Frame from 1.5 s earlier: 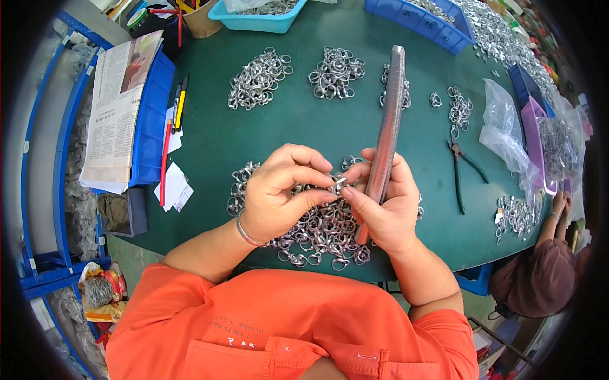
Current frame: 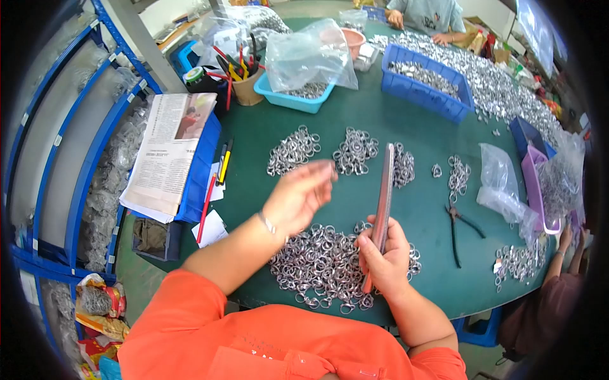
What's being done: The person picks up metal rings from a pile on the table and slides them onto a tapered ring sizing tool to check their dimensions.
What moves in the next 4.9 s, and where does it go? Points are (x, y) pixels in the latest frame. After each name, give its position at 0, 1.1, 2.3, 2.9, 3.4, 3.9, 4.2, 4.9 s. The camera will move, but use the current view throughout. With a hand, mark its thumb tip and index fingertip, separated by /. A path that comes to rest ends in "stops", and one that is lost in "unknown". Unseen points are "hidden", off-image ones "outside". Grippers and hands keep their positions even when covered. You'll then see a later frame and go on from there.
tapered metal ring sizing stick: (383, 218) (373, 220) (373, 218) (369, 220) (331, 245) (326, 249) (328, 245) (329, 244)
silver metal ring: hidden (337, 239) (341, 251) (314, 218) (302, 217) (317, 240) (318, 233) (291, 202)
left hand: (324, 169)/(331, 165) (328, 239)/(329, 233) (328, 246)/(336, 241) (305, 217)/(307, 214) (299, 224)/(303, 200) (316, 253)/(322, 234) (315, 239)/(322, 225) (281, 202)/(294, 189)
right hand: (361, 237)/(369, 219) (350, 240)/(360, 217) (348, 252)/(358, 222) (359, 243)/(361, 217) (337, 268)/(336, 236) (335, 275)/(329, 243) (335, 269)/(329, 239) (337, 269)/(333, 241)

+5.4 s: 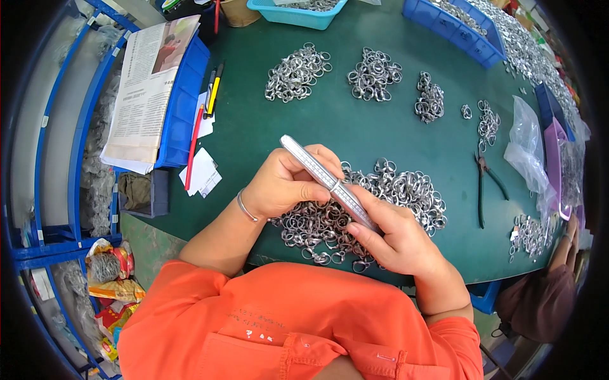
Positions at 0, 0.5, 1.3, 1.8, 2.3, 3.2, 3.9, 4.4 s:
tapered metal ring sizing stick: (344, 196) (344, 194) (344, 197) (341, 194) (346, 205) (417, 170) (412, 160) (418, 160)
silver metal ring: (335, 186) (334, 183) (328, 181) (329, 182) (385, 115) hidden hidden hidden
left hand: (328, 198)/(337, 175) (334, 204)/(337, 179) (324, 192)/(331, 167) (326, 194)/(332, 175) (389, 106)/(386, 103) (329, 156)/(326, 147) (354, 185)/(359, 167) (352, 186)/(363, 179)
right hand: (353, 228)/(348, 185) (353, 225)/(348, 184) (354, 229)/(347, 187) (353, 224)/(353, 182) (349, 234)/(356, 189) (405, 185)/(402, 148) (370, 199)/(396, 149) (372, 201)/(401, 152)

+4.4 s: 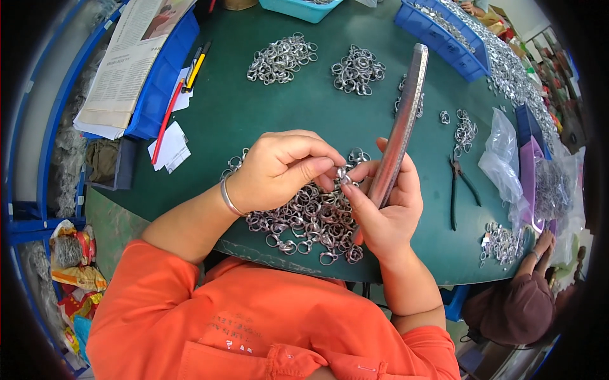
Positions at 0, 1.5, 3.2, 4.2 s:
tapered metal ring sizing stick: (397, 147) (327, 173) (314, 173) (295, 186)
silver metal ring: (343, 176) (318, 158) (306, 162) (402, 108)
left hand: (326, 168)/(338, 162) (311, 167)/(323, 142) (301, 180)/(313, 155) (404, 105)/(406, 102)
right hand: (346, 186)/(379, 138) (329, 206)/(331, 164) (322, 208)/(328, 163) (308, 217)/(322, 174)

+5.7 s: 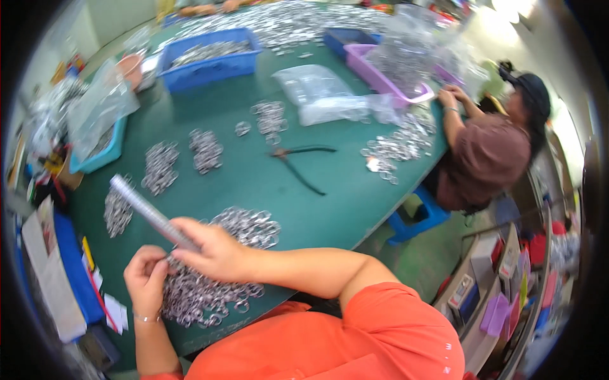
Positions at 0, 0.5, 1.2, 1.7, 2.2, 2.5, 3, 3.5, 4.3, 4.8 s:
tapered metal ring sizing stick: (166, 228) (193, 216) (195, 215) (195, 209) (178, 253) (180, 256) (177, 259) (206, 206) (205, 212) (194, 211)
silver metal ring: (168, 258) (180, 256) (181, 254) (177, 254) (124, 237) (163, 255) (160, 258) (166, 182) (148, 192) (148, 192)
silver metal ring: hidden hidden hidden hidden hidden hidden hidden hidden (182, 237) (190, 250)
left hand: (166, 263)/(164, 259) (184, 257)/(172, 241) (179, 257)/(178, 251) (185, 262)/(179, 252) (121, 244)/(123, 225) (165, 259)/(162, 242) (171, 268)/(165, 250) (163, 179)/(162, 176) (183, 242)/(179, 240) (178, 240)/(181, 239)
right hand: (177, 255)/(170, 223) (196, 258)/(186, 219) (194, 251)/(190, 217) (193, 250)/(187, 212) (203, 275)/(184, 247) (201, 277)/(178, 251) (200, 278)/(176, 252) (198, 218)/(192, 200) (197, 235)/(193, 205) (197, 252)/(185, 211)

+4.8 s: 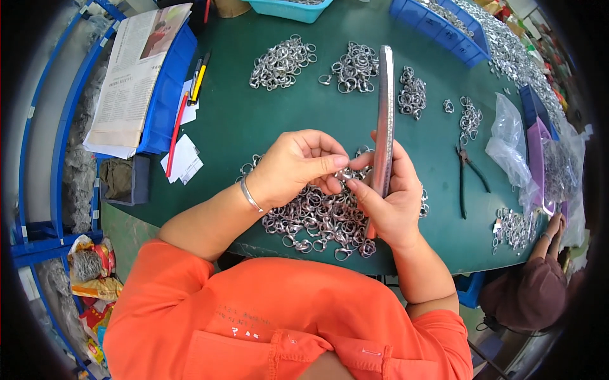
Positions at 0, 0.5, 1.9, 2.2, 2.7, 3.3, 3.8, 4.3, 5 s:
tapered metal ring sizing stick: (384, 144) (388, 149) (364, 158) (340, 167) (337, 173) (336, 170) (336, 171) (334, 173) (324, 183)
silver metal ring: (345, 175) (350, 173) (304, 104) (301, 102) (331, 162) (277, 94) (297, 117) (325, 163) (338, 79)
left hand: (342, 155)/(341, 155) (338, 157)/(345, 163) (292, 102)/(301, 97) (289, 105)/(301, 89) (321, 169)/(333, 148) (264, 84)/(283, 89) (289, 123)/(301, 104) (321, 183)/(330, 155) (337, 70)/(338, 69)
right hand: (352, 182)/(372, 135) (358, 178)/(375, 135) (357, 182)/(356, 151) (344, 199)/(343, 165) (342, 202)/(342, 163) (345, 205)/(336, 178) (343, 200)/(338, 164) (343, 203)/(339, 165) (333, 214)/(314, 187)

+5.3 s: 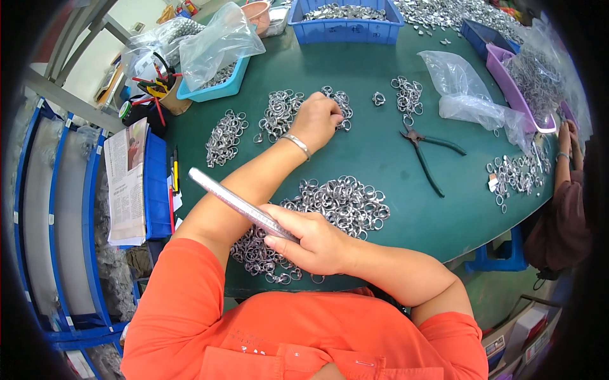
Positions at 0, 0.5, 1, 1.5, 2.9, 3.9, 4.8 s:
tapered metal ring sizing stick: (259, 218) (300, 177) (304, 181) (302, 177) (313, 166) (281, 205) (279, 206)
silver metal ring: hidden hidden (261, 196) (284, 209) (286, 210) (229, 172) (235, 188)
left hand: (339, 113)/(336, 111) (257, 183)/(259, 175) (259, 197)/(258, 191) (277, 214)/(276, 200) (278, 211)/(284, 207) (222, 179)/(221, 166) (233, 193)/(239, 181)
right hand: (271, 240)/(257, 215) (290, 197)/(288, 172) (294, 204)/(294, 176) (292, 216)/(291, 175) (295, 214)/(298, 167) (296, 233)/(285, 201) (298, 231)/(281, 200)

